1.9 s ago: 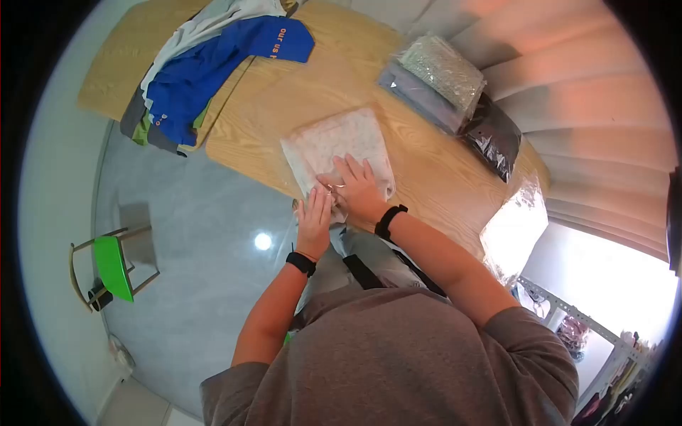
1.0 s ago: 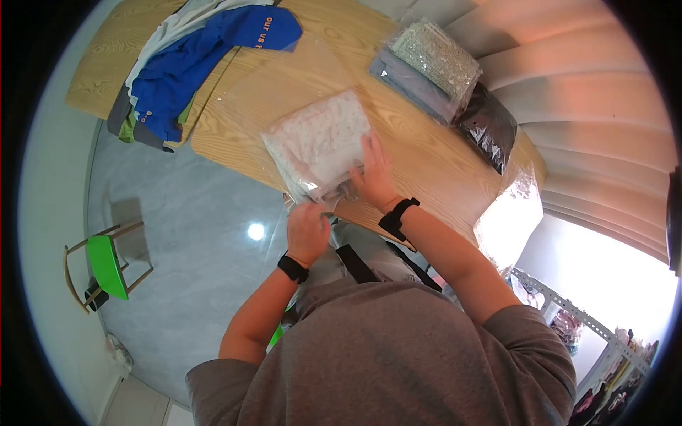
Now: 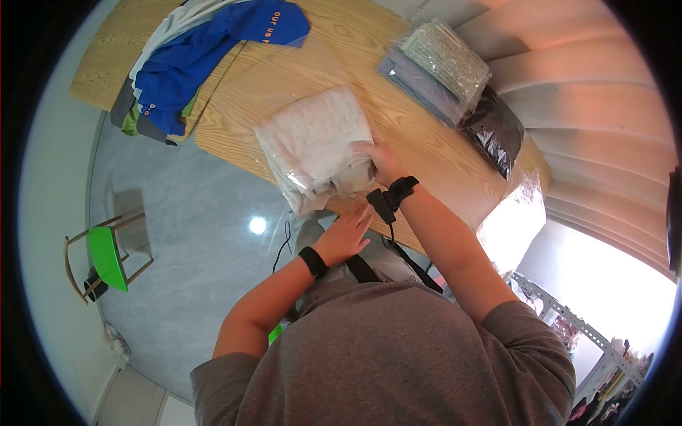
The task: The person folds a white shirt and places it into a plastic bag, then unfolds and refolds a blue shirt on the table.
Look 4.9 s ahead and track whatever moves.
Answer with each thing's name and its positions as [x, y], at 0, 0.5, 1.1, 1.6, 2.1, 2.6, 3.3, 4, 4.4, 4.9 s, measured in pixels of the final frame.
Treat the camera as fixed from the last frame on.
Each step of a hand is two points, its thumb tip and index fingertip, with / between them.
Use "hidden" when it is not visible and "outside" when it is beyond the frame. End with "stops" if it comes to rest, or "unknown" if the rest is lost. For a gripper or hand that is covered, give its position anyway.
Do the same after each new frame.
folded white patterned shirt: [315, 144] [317, 142] [283, 102] [277, 94] [283, 100] [330, 107] [334, 119] [333, 127] [334, 126] [324, 120]
clear plastic bag: [298, 117] [302, 121] [302, 124] [300, 118] [292, 122] [330, 127] [336, 138] [333, 131] [333, 130] [324, 123]
left hand: [367, 242]/[372, 219] [363, 218]/[353, 190] [361, 223]/[350, 194] [349, 227]/[345, 199] [236, 152]/[234, 157] [286, 143]/[282, 146] [281, 194]/[292, 182] [275, 167]/[280, 178] [269, 159]/[276, 177] [267, 154]/[275, 175]
right hand: [356, 143]/[352, 137] [364, 161]/[362, 159] [325, 114]/[330, 107] [331, 133]/[332, 122] [366, 116]/[363, 125] [380, 150]/[374, 154] [394, 186]/[380, 174] [397, 165]/[390, 173] [395, 149]/[387, 162] [387, 147]/[396, 139]

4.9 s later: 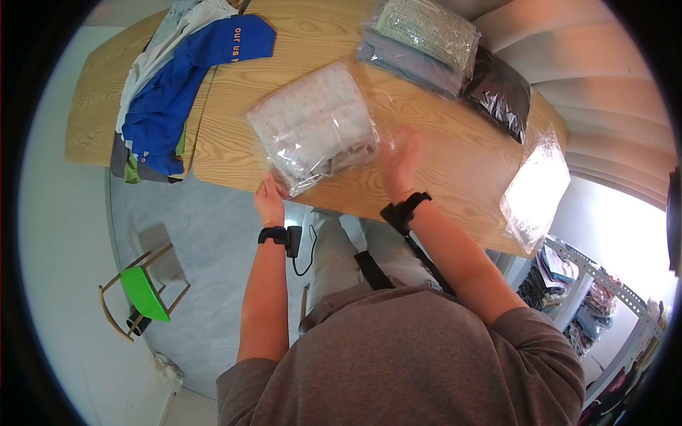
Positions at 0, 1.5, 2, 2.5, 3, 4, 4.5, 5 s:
folded white patterned shirt: [313, 126] [296, 106] [294, 109] [292, 107] [295, 108] [299, 128] stops
clear plastic bag: [314, 128] [298, 110] [297, 112] [295, 110] [298, 112] [300, 130] stops
left hand: [265, 174]/[279, 191] [307, 140]/[297, 111] [298, 137]/[290, 108] [295, 125]/[289, 96] [297, 126]/[291, 97] [291, 143]/[296, 114] [266, 153]/[270, 126] [259, 191]/[274, 169]
right hand: [383, 140]/[391, 129] [320, 135]/[311, 109] [315, 127]/[306, 106] [308, 113]/[295, 95] [310, 113]/[296, 94] [309, 137]/[302, 111] [330, 170]/[324, 151] [367, 177]/[356, 149]

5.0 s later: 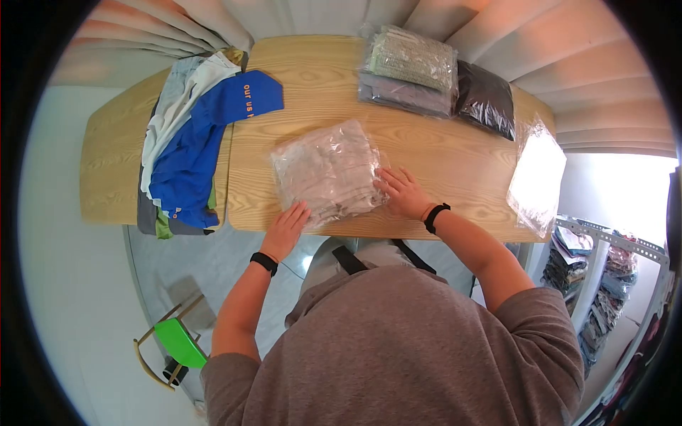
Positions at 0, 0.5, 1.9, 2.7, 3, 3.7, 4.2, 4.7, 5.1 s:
folded white patterned shirt: [327, 173] [319, 174] [329, 184] [481, 156] [504, 108] [499, 89] stops
clear plastic bag: [327, 173] [319, 172] [329, 184] [481, 156] [504, 108] [499, 89] stops
left hand: [297, 231]/[308, 210] [258, 180]/[270, 176] [288, 196]/[287, 197] [462, 147]/[453, 137] [487, 98]/[476, 89] [487, 117]/[494, 100] [376, 147]/[377, 127] [225, 159]/[214, 143] [183, 139]/[179, 129]
right hand: [389, 203]/[376, 181] [395, 147]/[387, 151] [371, 165]/[377, 162] [523, 171]/[533, 163] [546, 124]/[550, 119] [506, 118]/[509, 104] [501, 138]/[511, 120] [413, 199]/[410, 190] [400, 203]/[401, 199]

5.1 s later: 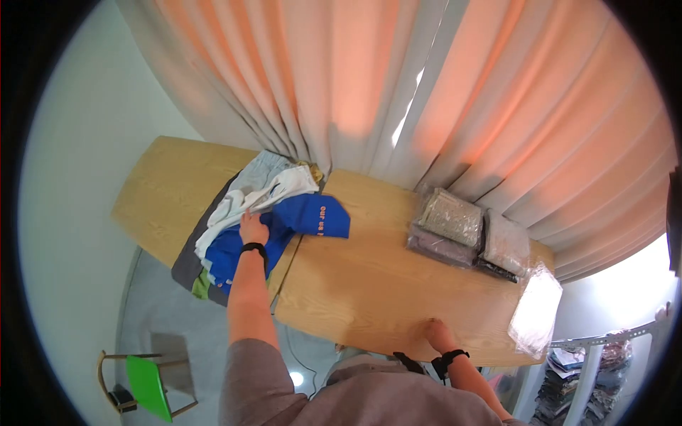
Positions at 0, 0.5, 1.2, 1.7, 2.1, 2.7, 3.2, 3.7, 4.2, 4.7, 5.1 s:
white and teal lettered sweatshirt: [250, 200] [257, 198] [354, 291] [410, 305] [504, 329] [524, 354] [497, 328] [395, 209] [385, 266] [373, 277] [389, 279]
royal blue shirt with orange lettering: [275, 230] [275, 230] [275, 230] [289, 282] [302, 266] [356, 315] [356, 315] [356, 315] [356, 315] [356, 315] [310, 282]
left hand: [260, 226]/[259, 216] [255, 194]/[259, 190] [385, 351]/[396, 342] [317, 307]/[320, 283] [307, 291]/[309, 270] [460, 330]/[476, 300] [444, 279]/[441, 268] [225, 265]/[222, 241] [413, 323]/[414, 312] [317, 280]/[314, 272] [308, 293]/[306, 276]
right hand: [425, 331]/[425, 328] [448, 337]/[449, 335] [396, 322]/[403, 299] [503, 313]/[492, 297] [578, 331]/[573, 314] [568, 374]/[565, 344] [583, 361]/[584, 331] [491, 247]/[487, 239] [460, 283]/[457, 281] [407, 336]/[403, 343] [436, 328]/[434, 327]

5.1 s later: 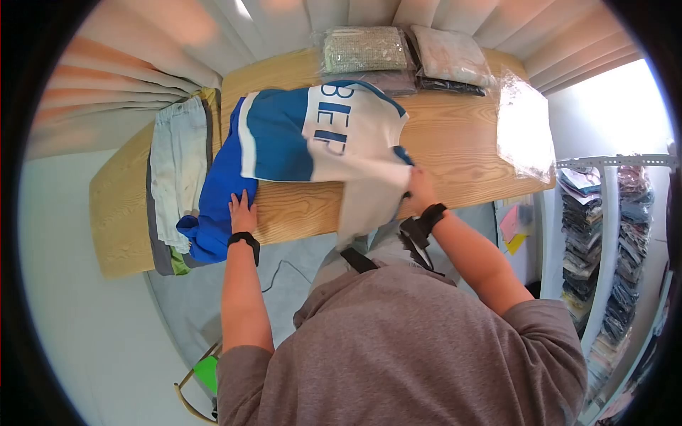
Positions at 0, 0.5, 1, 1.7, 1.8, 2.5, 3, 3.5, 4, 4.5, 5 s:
white and teal lettered sweatshirt: [330, 144] [368, 151] [365, 158] [363, 178] [362, 171] [354, 170] [353, 178] [355, 174] [363, 170] stops
royal blue shirt with orange lettering: [221, 197] [225, 182] stops
left hand: [253, 205]/[244, 189] [280, 188]/[263, 183] [289, 201]/[288, 202] [295, 244]/[294, 232] [286, 218]/[290, 212] [278, 237]/[282, 229] [274, 226]/[285, 227] [282, 205]/[273, 200] [395, 205]/[394, 197] [322, 194]/[311, 173] [332, 201]/[335, 191]
right hand: [403, 175]/[402, 174] [448, 198]/[453, 195] [466, 195]/[458, 192] [472, 189]/[464, 193] [468, 179]/[460, 183] [472, 176]/[466, 177] [454, 171]/[447, 174] [429, 193]/[437, 184] [425, 168]/[414, 166] [446, 181]/[449, 172] [446, 184]/[450, 177]

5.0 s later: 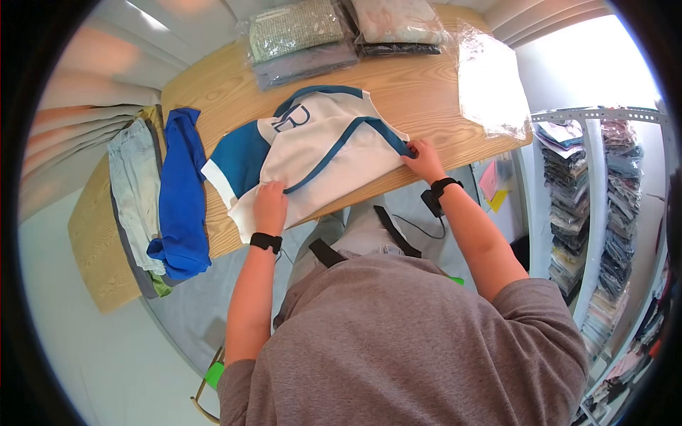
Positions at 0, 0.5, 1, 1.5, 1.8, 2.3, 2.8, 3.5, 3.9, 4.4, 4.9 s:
white and teal lettered sweatshirt: [307, 157] [306, 163] [296, 163] [302, 161] [291, 165] [289, 164] [296, 170] [301, 164] [291, 135] [306, 140] [300, 150]
left hand: [282, 197]/[283, 187] [245, 235]/[248, 229] [241, 236]/[244, 230] [213, 231]/[210, 213] [204, 178]/[199, 162] [216, 169]/[214, 154] [230, 208]/[239, 198] [247, 212]/[249, 202] [202, 167]/[199, 159] [275, 233]/[272, 210] [234, 225]/[228, 202]
right hand: [405, 156]/[409, 148] [409, 161]/[409, 154] [408, 160]/[408, 154] [415, 157]/[409, 149] [328, 99]/[324, 92] [292, 112]/[291, 110] [295, 127]/[296, 122] [308, 90]/[309, 86] [311, 15]/[310, 2] [409, 136]/[418, 135] [408, 123]/[415, 118]

